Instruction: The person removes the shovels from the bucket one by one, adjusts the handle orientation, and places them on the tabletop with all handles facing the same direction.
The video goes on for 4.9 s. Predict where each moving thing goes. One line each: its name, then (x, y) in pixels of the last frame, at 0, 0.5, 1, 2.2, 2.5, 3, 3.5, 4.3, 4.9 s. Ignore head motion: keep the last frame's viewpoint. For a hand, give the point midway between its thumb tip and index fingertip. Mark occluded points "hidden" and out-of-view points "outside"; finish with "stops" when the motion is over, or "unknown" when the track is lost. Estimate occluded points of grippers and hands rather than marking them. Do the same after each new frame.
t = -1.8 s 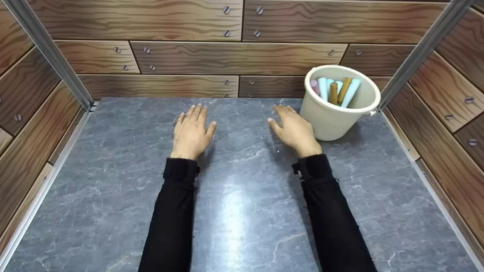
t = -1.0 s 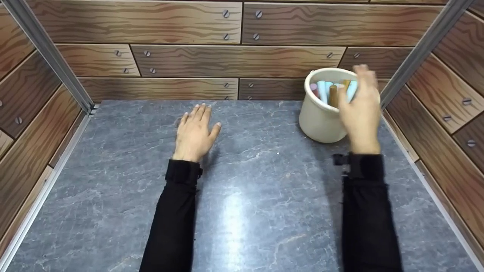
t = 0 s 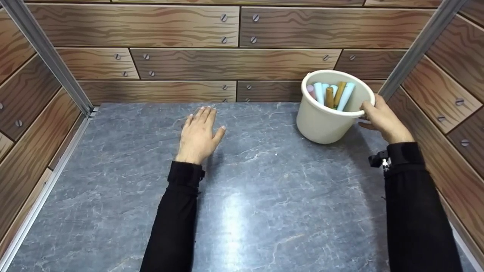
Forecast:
purple toy shovel with pink handle: (312, 91) (312, 91) (312, 91) (306, 98) (307, 97) (309, 96) (313, 95) (321, 86) (332, 68)
right hand: (365, 107) (363, 108) (364, 98) (309, 105) (309, 107) (313, 103) (324, 94) (338, 79) (348, 66)

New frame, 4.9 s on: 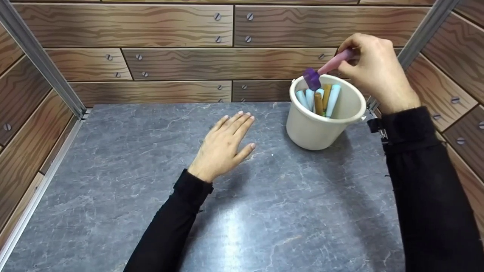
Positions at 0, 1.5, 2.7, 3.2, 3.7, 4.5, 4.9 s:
purple toy shovel with pink handle: (327, 68) (286, 84) (253, 117) (248, 128) (249, 134) (249, 133) (234, 130)
left hand: (261, 135) (256, 130) (254, 128) (257, 135) (259, 139) (257, 141) (244, 136)
right hand: (344, 65) (305, 89) (280, 125) (271, 137) (267, 143) (266, 140) (264, 141)

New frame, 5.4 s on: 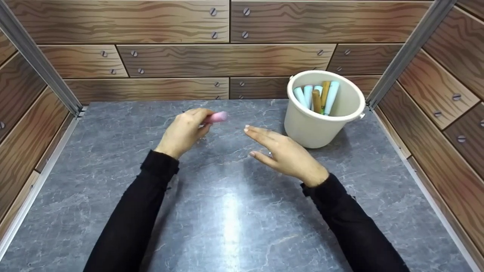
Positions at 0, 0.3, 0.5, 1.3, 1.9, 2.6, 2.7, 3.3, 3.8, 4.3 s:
purple toy shovel with pink handle: (212, 119) (199, 114) (191, 110) (161, 108) (148, 109) (147, 110) (148, 110) (148, 114) stops
left hand: (221, 125) (209, 119) (201, 116) (170, 114) (158, 112) (154, 113) (154, 115) (158, 122) (159, 128) (159, 129)
right hand: (255, 146) (251, 149) (250, 151) stops

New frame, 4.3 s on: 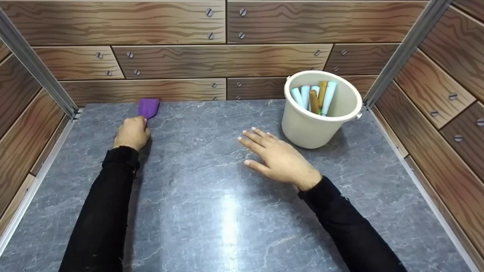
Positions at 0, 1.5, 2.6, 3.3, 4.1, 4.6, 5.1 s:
left hand: (156, 130) (203, 120) (224, 132) (237, 139) (253, 152) unknown
right hand: (249, 154) (259, 141) (285, 114) (303, 97) (307, 101) (315, 107) (313, 108)

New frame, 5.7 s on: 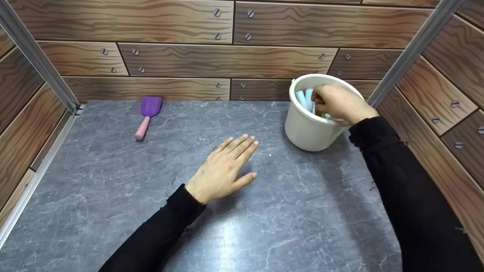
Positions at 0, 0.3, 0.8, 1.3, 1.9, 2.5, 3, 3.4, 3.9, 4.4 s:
green toy hoe with brown handle: (318, 108) (319, 108) (318, 103) (320, 94) (321, 81) (314, 72) (302, 69) (294, 74) (281, 89) (273, 98)
right hand: (320, 110) (319, 106) (319, 97) (320, 90) (324, 75) (320, 66) (312, 68) (304, 77) (294, 93) (287, 105)

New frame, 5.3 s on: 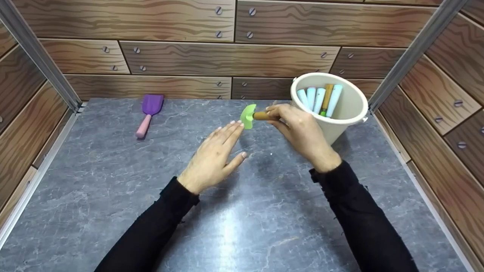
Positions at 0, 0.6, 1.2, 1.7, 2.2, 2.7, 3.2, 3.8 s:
green toy hoe with brown handle: (259, 116) (251, 128) (245, 138) (242, 144) (241, 144) (232, 138) (214, 130) (192, 125)
left hand: (252, 143) (250, 141) (249, 144) (251, 149) (249, 149) (240, 143) (225, 134) (202, 128)
right hand: (274, 124) (268, 136) (261, 147) (256, 153) (256, 150) (262, 143) (259, 146) (259, 149)

